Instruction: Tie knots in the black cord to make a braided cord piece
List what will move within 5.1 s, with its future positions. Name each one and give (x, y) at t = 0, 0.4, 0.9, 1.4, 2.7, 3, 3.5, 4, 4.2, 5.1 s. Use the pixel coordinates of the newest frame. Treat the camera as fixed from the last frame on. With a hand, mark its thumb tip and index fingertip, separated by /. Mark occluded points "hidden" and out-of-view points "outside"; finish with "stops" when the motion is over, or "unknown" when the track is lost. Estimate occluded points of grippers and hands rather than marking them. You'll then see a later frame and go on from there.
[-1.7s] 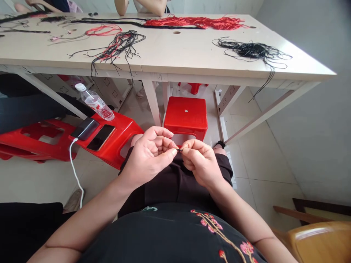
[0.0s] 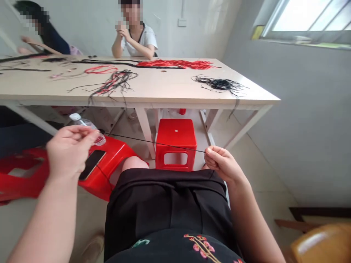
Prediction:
black cord: (154, 142) (154, 140) (179, 143) (181, 144) (171, 142) (171, 142) (149, 155) (161, 141) (168, 129) (172, 83)
right hand: (208, 149)/(212, 159) (222, 149)/(226, 159) (240, 147)/(242, 154) (241, 149)/(245, 155) (254, 145)/(256, 153) (261, 147)/(259, 155) (155, 193)/(147, 164) (164, 142)/(163, 151) (180, 132)/(181, 141) (188, 83)/(188, 85)

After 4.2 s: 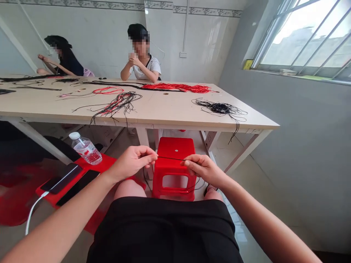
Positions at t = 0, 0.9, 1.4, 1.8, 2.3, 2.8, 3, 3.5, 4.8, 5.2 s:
black cord: (171, 159) (175, 106) (176, 106) (176, 106) (176, 106) (175, 115) (173, 136) (172, 187) (174, 195) (169, 201)
left hand: (161, 158)/(160, 159) (160, 105)/(161, 108) (162, 105)/(161, 102) (161, 106)/(160, 103) (161, 106)/(160, 103) (170, 119)/(171, 111) (174, 140)/(175, 138) (174, 197)/(174, 188) (173, 199)/(174, 196) (170, 198)/(167, 189)
right hand: (184, 163)/(185, 171) (191, 107)/(191, 109) (191, 107)/(191, 108) (192, 107)/(191, 108) (192, 106)/(191, 108) (180, 116)/(179, 118) (177, 135)/(174, 136) (178, 186)/(176, 190) (178, 193)/(181, 201) (171, 206)/(173, 204)

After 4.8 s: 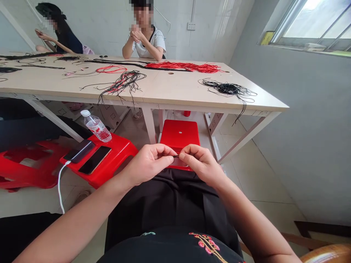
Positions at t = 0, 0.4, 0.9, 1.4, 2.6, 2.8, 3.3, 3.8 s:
black cord: (177, 156) (172, 160) (178, 161) (179, 163) (182, 164) (181, 164) (179, 164) (174, 178)
left hand: (175, 159)/(176, 158) (173, 158)/(170, 151) (175, 162)/(177, 145) (178, 166)/(178, 150) (181, 161)/(172, 149) (180, 162)/(173, 152) (180, 164)/(176, 157) (172, 178)/(174, 172)
right hand: (179, 155)/(182, 162) (174, 164)/(175, 163) (179, 162)/(182, 166) (179, 167)/(181, 169) (183, 169)/(185, 162) (181, 169)/(183, 170) (180, 167)/(178, 170) (177, 179)/(175, 183)

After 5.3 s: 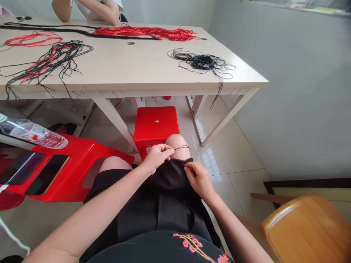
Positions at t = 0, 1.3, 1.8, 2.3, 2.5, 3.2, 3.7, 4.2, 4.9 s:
black cord: (181, 148) (56, 168) hidden (127, 178) (131, 172) stops
left hand: (174, 150)/(172, 152) (34, 165)/(46, 166) unknown
right hand: (186, 170)/(183, 170) (109, 186)/(102, 174) (108, 228)/(101, 222) (131, 193)/(126, 194) (136, 187)/(130, 187) (135, 186)/(132, 185) stops

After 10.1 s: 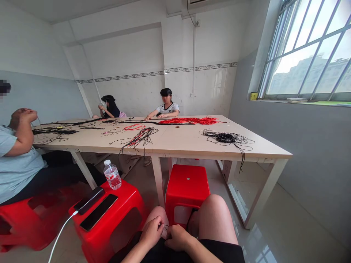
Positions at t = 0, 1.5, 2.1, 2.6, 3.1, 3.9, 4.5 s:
black cord: (167, 226) (165, 229) (166, 243) (166, 240) (163, 233) stops
left hand: (161, 225)/(163, 227) (160, 226)/(162, 227) (163, 242)/(166, 239) (163, 237)/(166, 237) (157, 231)/(160, 232) stops

